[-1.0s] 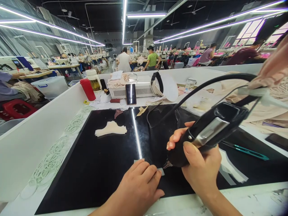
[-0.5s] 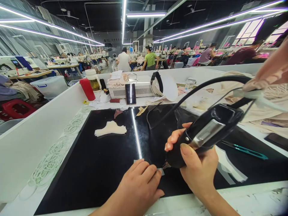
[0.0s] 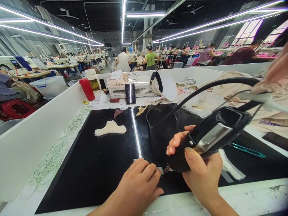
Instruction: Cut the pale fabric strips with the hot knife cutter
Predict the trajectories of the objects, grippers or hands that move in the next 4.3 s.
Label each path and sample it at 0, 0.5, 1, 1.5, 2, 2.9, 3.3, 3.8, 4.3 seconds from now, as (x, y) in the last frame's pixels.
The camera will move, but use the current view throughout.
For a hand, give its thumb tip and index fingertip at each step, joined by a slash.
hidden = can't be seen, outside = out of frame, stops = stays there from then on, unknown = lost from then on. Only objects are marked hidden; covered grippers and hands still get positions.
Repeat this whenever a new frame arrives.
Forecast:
black hot knife cutter: (208, 138) (227, 143) (183, 149) (179, 144) (176, 146) (174, 149) (178, 149) (179, 149) (175, 148)
translucent pale fabric piece: (159, 170) (149, 167) (140, 172) (148, 182) (149, 185) (148, 187) (146, 185) (145, 186) (150, 189)
left hand: (166, 191)/(161, 172) (155, 196)/(156, 178) (125, 185)/(128, 169) (132, 186)/(134, 176) (135, 188)/(137, 187) (134, 194)/(137, 190) (129, 194)/(133, 188) (128, 201)/(134, 192) (138, 205)/(141, 191)
right hand: (184, 143)/(187, 131) (195, 151)/(196, 134) (154, 162)/(161, 140) (151, 158)/(159, 138) (147, 160)/(157, 142) (144, 161)/(155, 142) (147, 162)/(156, 143) (147, 163)/(157, 143) (144, 161)/(155, 142)

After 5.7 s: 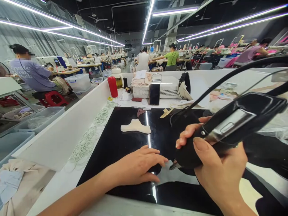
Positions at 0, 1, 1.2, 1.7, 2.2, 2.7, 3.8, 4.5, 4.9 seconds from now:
black hot knife cutter: (227, 129) (214, 134) (218, 141) (215, 151) (242, 141) (239, 137) (215, 139) (206, 145) (201, 158)
translucent pale fabric piece: (172, 174) (171, 175) (169, 177) (161, 180) (168, 170) (154, 166) (154, 168) (154, 169) (154, 171)
left hand: (158, 182)/(165, 168) (164, 199)/(168, 165) (164, 201)/(168, 164) (164, 201)/(168, 166) (158, 184)/(155, 176) (151, 161)/(155, 153) (157, 198)/(166, 166) (158, 197)/(165, 167) (157, 195)/(164, 169)
right hand: (191, 135)/(202, 123) (184, 138)/(193, 127) (187, 146)/(193, 132) (186, 157)/(189, 139) (207, 143)/(213, 130) (202, 141)/(211, 129) (182, 142)/(192, 131) (177, 147)/(186, 135) (181, 161)/(188, 143)

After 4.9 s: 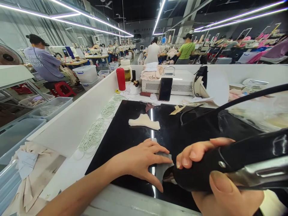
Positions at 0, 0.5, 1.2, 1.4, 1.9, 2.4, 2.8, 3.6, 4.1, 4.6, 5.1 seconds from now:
black hot knife cutter: (238, 165) (252, 165) (280, 167) (272, 166) (266, 163) (266, 148) (263, 160) (262, 178) (279, 169) (276, 156) (283, 154)
translucent pale fabric piece: (162, 168) (165, 167) (173, 175) (173, 173) (173, 174) (174, 167) (174, 167) (174, 169) stops
left hand: (164, 191)/(173, 167) (166, 178)/(172, 159) (168, 177)/(170, 171) (169, 172)/(171, 168) (170, 183)/(175, 177) (170, 191)/(178, 177) (172, 195)/(179, 177) (171, 198)/(181, 176) (173, 198)/(176, 180) (174, 197)/(181, 178) (174, 197)/(181, 178)
right hand: (210, 165)/(215, 144) (217, 163)/(225, 145) (246, 154)/(262, 140) (239, 160)/(251, 142) (228, 157)/(240, 140) (223, 147)/(241, 136) (217, 154)/(231, 141) (225, 173)/(231, 150) (247, 162)/(263, 146) (236, 148)/(255, 136) (236, 143)/(259, 135)

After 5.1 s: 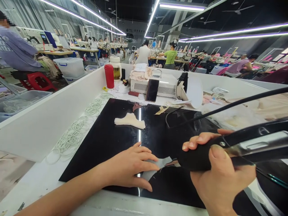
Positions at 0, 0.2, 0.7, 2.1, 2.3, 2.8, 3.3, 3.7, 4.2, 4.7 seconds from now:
black hot knife cutter: (234, 147) (236, 147) (242, 145) (221, 145) stops
translucent pale fabric piece: (157, 166) (156, 166) (157, 166) (150, 163) (144, 155) (133, 119) (130, 120) (129, 119) stops
left hand: (153, 193)/(161, 174) (153, 193)/(161, 174) (153, 192)/(160, 174) (147, 160)/(149, 159) (145, 151)/(144, 150) (130, 116)/(130, 109) (131, 118)/(130, 112) (130, 118)/(129, 112) (135, 133)/(141, 129) (168, 177)/(177, 183)
right hand: (203, 140)/(218, 133) (206, 141)/(222, 133) (210, 138)/(228, 131) (180, 162)/(185, 147) (153, 151)/(150, 142) (138, 120)/(137, 122) (133, 122)/(135, 117) (132, 127)/(130, 127) unknown

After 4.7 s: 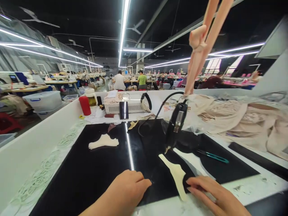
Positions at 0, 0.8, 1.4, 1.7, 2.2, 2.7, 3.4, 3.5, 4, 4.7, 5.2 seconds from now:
translucent pale fabric piece: (176, 172) (176, 172) (177, 172) (176, 171) (177, 162) (173, 131) (166, 181) (161, 189) (152, 190) (141, 193) (126, 177)
left hand: (141, 185)/(149, 188) (163, 194)/(166, 198) (174, 198)/(174, 192) (175, 199)/(174, 184) (175, 197)/(177, 186) (172, 194)/(176, 183) (156, 165)/(160, 173) (160, 177)/(155, 176) (151, 184)/(144, 179) (137, 183)/(133, 183) (128, 164)/(126, 159)
right hand: (191, 190)/(187, 188) (182, 183)/(183, 194) (184, 179)/(188, 190) (183, 178)/(187, 190) (179, 158)/(177, 155) (180, 124)/(177, 121) (176, 164)/(170, 175) (168, 170)/(162, 175) (165, 185)/(160, 177) (159, 195)/(152, 189) (145, 181)/(138, 180)

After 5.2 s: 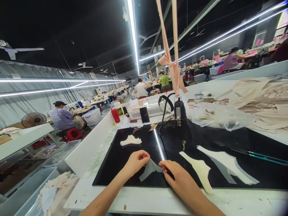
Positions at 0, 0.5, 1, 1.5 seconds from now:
translucent pale fabric piece: (150, 168) (157, 167) stops
sheer white fabric piece: (220, 167) (220, 167) (221, 161) (222, 156)
left hand: (151, 158)/(150, 155) (149, 166)/(154, 168) stops
right hand: (166, 172)/(159, 170) (229, 170)/(225, 170) (228, 171)/(233, 178) (226, 144)/(229, 156)

